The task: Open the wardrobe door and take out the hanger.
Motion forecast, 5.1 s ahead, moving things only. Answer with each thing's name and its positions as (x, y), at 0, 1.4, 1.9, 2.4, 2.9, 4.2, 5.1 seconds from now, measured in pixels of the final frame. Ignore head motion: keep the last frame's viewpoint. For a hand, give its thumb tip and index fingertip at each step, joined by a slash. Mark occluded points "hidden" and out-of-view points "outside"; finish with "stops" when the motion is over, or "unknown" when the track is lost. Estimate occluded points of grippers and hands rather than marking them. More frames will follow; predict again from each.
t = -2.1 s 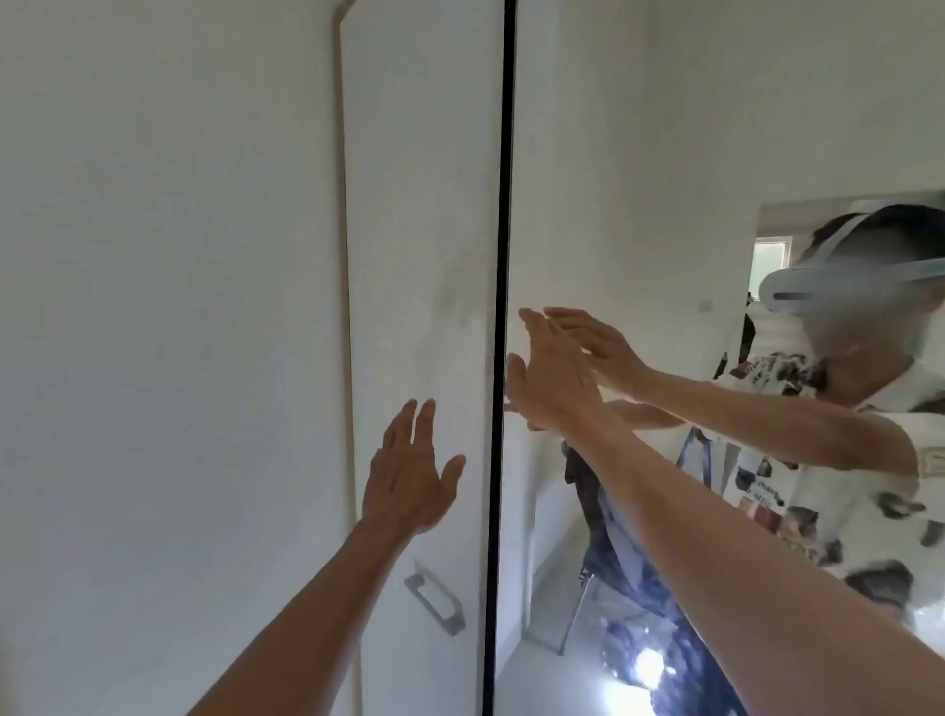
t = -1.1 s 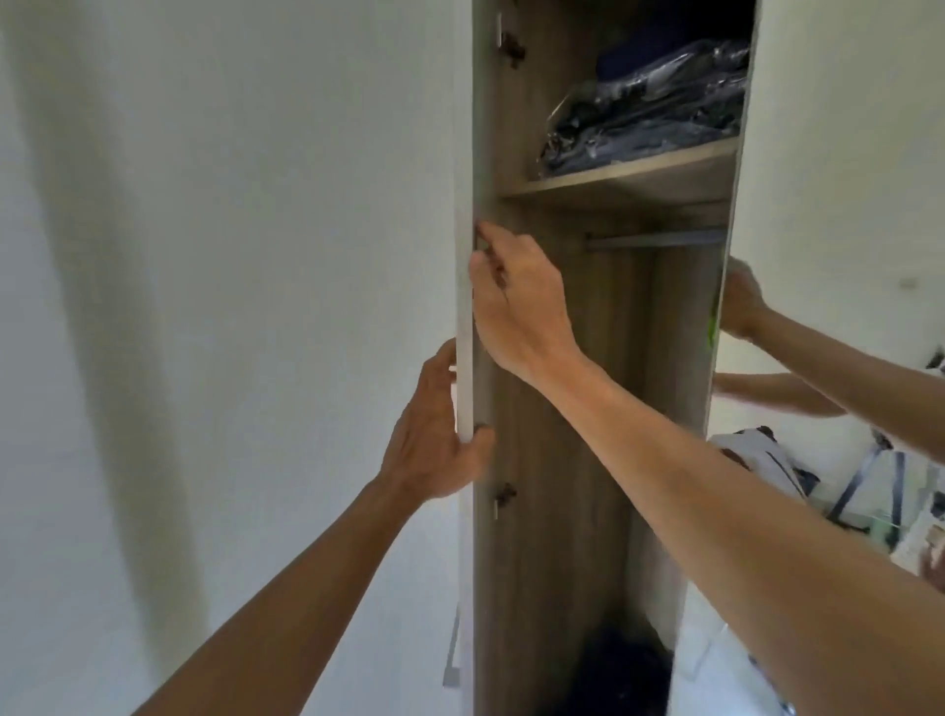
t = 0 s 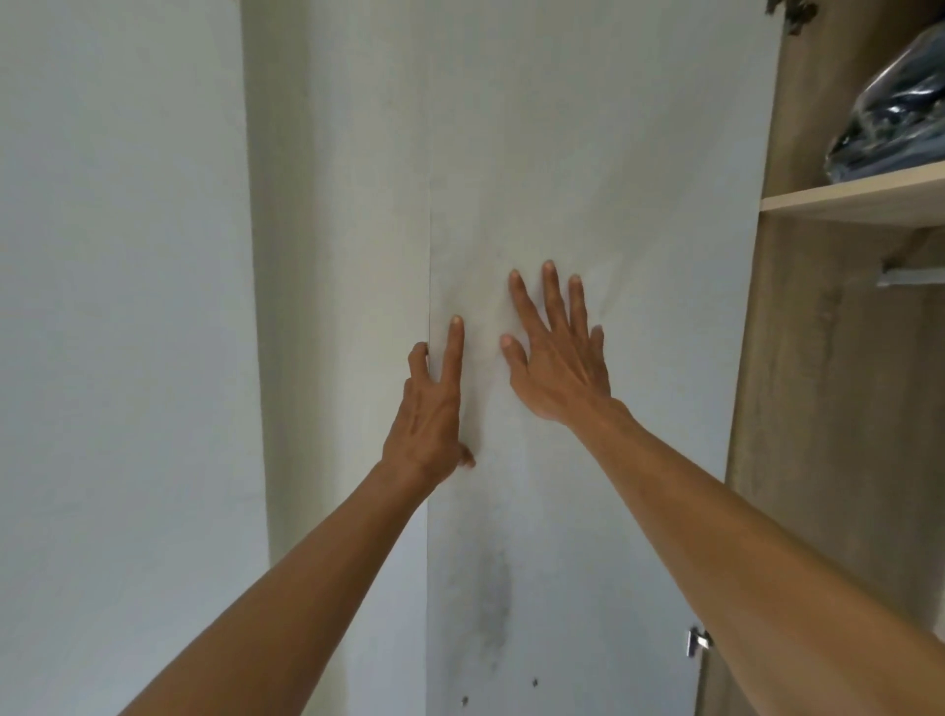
white wardrobe door: (588, 369) (554, 402) stops
left hand: (480, 463)/(456, 319) (862, 595)/(839, 526) outside unknown
right hand: (509, 333)/(523, 274) outside outside unknown

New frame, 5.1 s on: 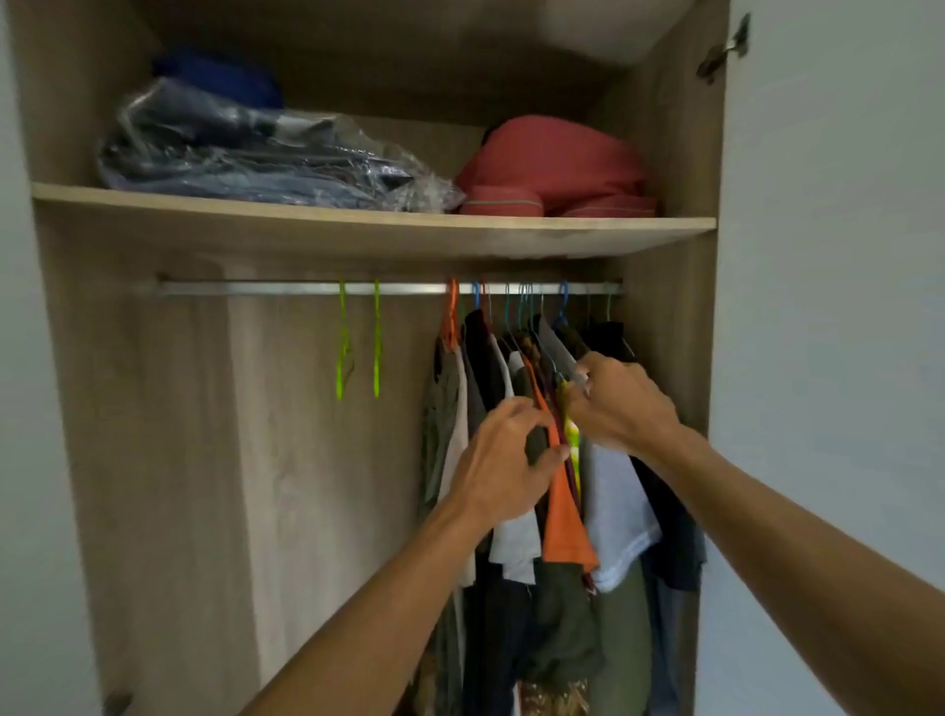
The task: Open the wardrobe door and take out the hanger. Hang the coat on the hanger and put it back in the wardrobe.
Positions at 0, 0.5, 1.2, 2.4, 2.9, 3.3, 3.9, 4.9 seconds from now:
green plastic hanger: (376, 351) (376, 351) (370, 362) (433, 380) (473, 369) (451, 463) hidden hidden
left hand: (568, 451)/(550, 420) (349, 295)/(338, 286) (365, 277)/(340, 285) (360, 289)/(329, 270) (422, 340)/(399, 342) (391, 470)/(334, 540) unknown
right hand: (571, 386)/(579, 378) (407, 331)/(412, 323) (360, 328)/(377, 328) (418, 351)/(424, 352) (489, 338)/(491, 345) (469, 417)/(489, 433) unknown

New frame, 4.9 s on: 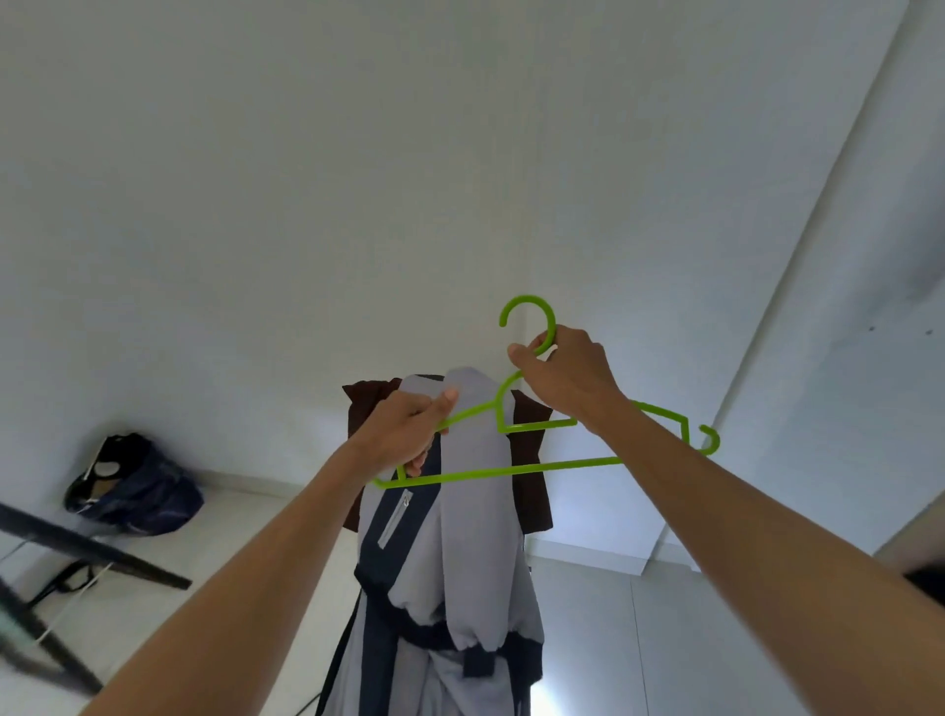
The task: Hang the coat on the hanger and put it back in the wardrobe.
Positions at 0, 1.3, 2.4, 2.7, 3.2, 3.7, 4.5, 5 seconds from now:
green plastic hanger: (529, 418) (505, 394) (215, 419) (157, 387) (233, 412) (234, 365) (279, 403) (199, 375)
grey jacket with dark stripe: (447, 554) (446, 452) (143, 559) (153, 530) (69, 523) (144, 548) (200, 530) (138, 534)
left hand: (455, 391)/(430, 440) (438, 328)/(425, 316) (200, 364)/(238, 294) (159, 311)/(184, 317) (108, 136)/(68, 176) (102, 317)/(58, 323) (131, 275)/(158, 283) (47, 321)/(21, 301)
right hand: (512, 341)/(528, 350) (491, 344)/(513, 335) (170, 253)/(101, 225) (88, 232)/outside (76, 274)/(190, 212) (204, 215)/(176, 213) (240, 261)/(242, 275) (171, 309)/(183, 250)

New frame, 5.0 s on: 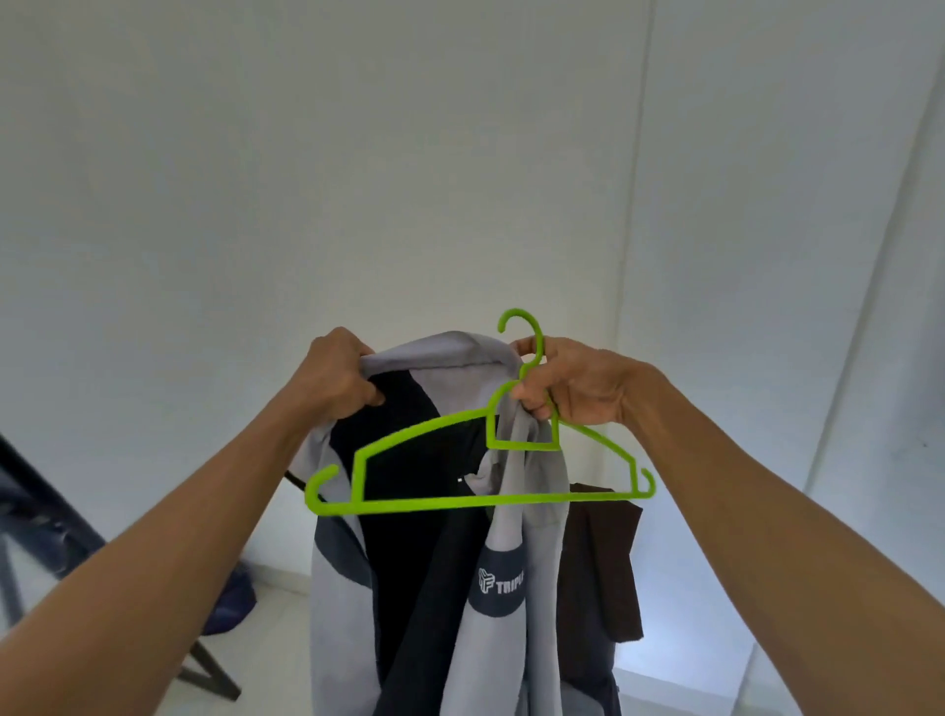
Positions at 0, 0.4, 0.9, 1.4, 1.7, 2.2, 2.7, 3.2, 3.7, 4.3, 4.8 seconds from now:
green plastic hanger: (517, 438) (517, 412) (455, 422) (464, 396) (440, 387) (439, 387) (407, 407) (413, 393) (400, 400) (437, 399) (404, 367)
grey jacket with dark stripe: (436, 554) (422, 548) (405, 556) (402, 542) (399, 546) (407, 549) (434, 538) (425, 530) (393, 537) (428, 529) (421, 507)
left hand: (380, 405)/(368, 391) (301, 415)/(319, 400) (445, 434)/(413, 412) (420, 383)/(396, 385) (385, 346)/(370, 372) (389, 331)/(356, 353) (349, 370)/(343, 386) (357, 359)/(330, 387) (345, 358)/(312, 384) (387, 356)/(369, 367) (349, 330)/(332, 345)
right hand: (513, 398)/(509, 365) (514, 369)/(529, 340) (443, 365)/(457, 346) (452, 346)/(464, 315) (490, 359)/(478, 350) (534, 439)/(547, 424) (548, 297)/(570, 333) (537, 301)/(593, 329) (548, 373)/(550, 365) (471, 347)/(479, 361) (605, 360)/(601, 356)

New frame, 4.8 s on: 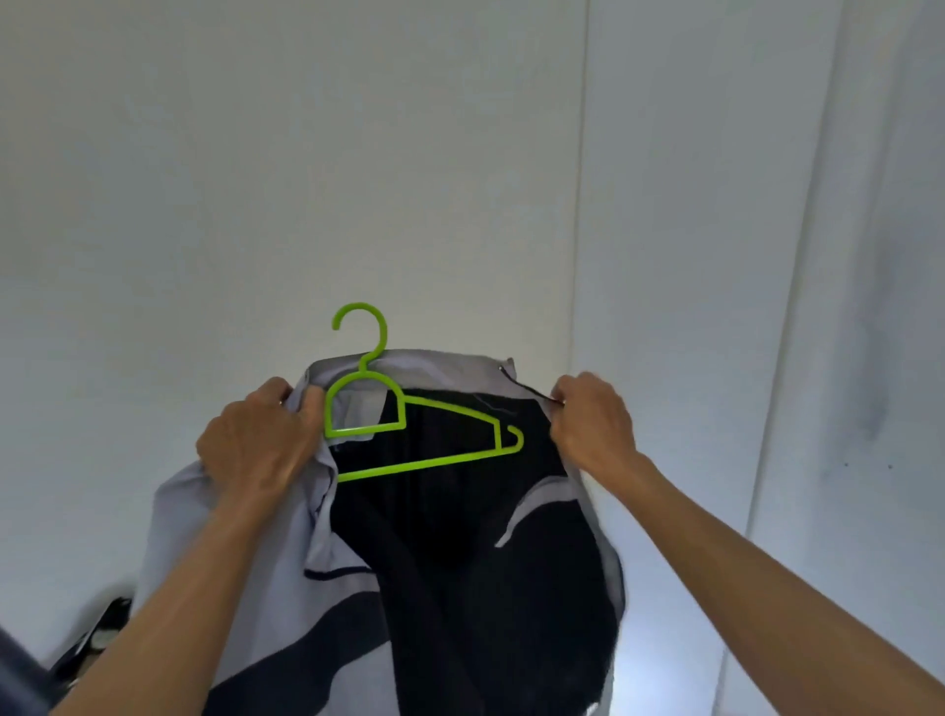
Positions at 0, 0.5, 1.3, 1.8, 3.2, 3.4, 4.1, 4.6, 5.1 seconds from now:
green plastic hanger: (365, 421) (385, 417) (409, 456) (433, 430) (465, 423) (476, 411) (513, 403) (523, 404) (461, 409)
grey jacket with dark stripe: (384, 568) (380, 567) (410, 594) (436, 586) (449, 588) (474, 578) (496, 560) (468, 560) (445, 559)
left hand: (307, 387)/(290, 402) (338, 383)/(314, 401) (378, 382)/(365, 416) (407, 409)/(377, 414) (428, 468)/(393, 481) (448, 482)/(402, 494) (346, 432)/(318, 429) (289, 386)/(285, 438) (415, 358)/(384, 405)
right hand: (560, 407)/(557, 402) (394, 437)/(413, 468) (401, 333)/(401, 337) (412, 298)/(415, 298) (432, 291)/(444, 287) (457, 276)/(468, 271) (499, 267)/(505, 263) (506, 274)/(516, 270) (449, 268)/(457, 268)

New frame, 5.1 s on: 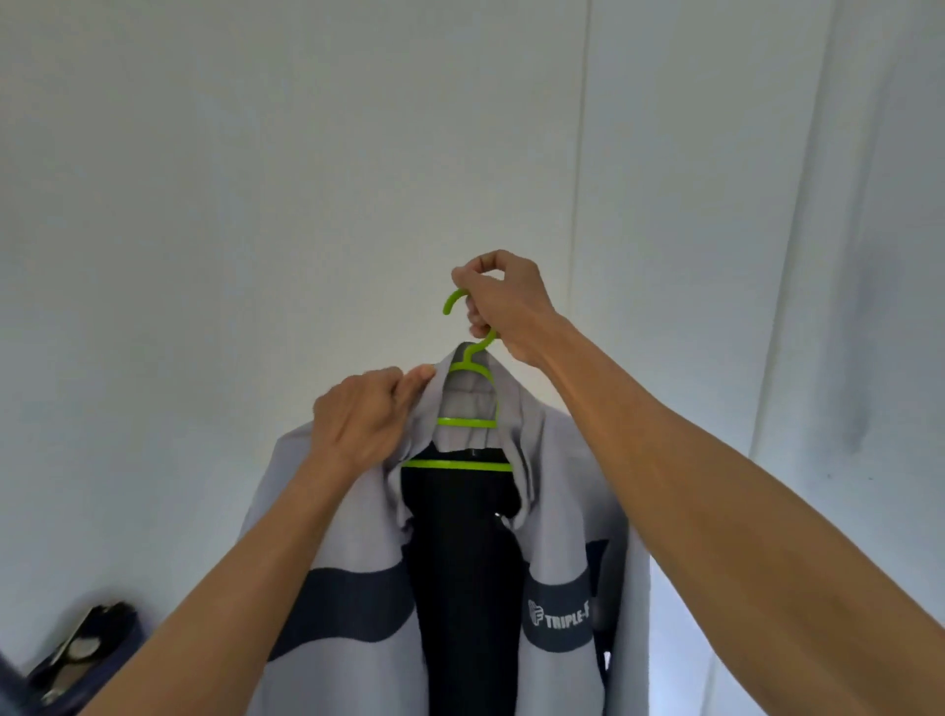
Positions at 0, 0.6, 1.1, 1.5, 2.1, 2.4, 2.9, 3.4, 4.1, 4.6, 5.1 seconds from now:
green plastic hanger: (467, 413) (391, 397) (412, 394) (449, 396) (547, 432) (680, 439) outside outside outside outside outside
grey jacket with dark stripe: (450, 561) (392, 541) (404, 539) (428, 560) (502, 585) (635, 584) outside outside outside outside outside
left hand: (423, 363)/(391, 408) (347, 343)/(317, 394) (360, 335)/(344, 392) (368, 374)/(334, 404) (486, 408)/(473, 422) (617, 412)/(609, 420) (900, 401)/(879, 406) outside outside outside outside
right hand: (458, 277)/(466, 277) (583, 443)/(556, 418) (463, 377)/(478, 399) (493, 395)/(516, 405) (615, 448)/(613, 452) (736, 440)/(743, 461) outside outside outside outside outside

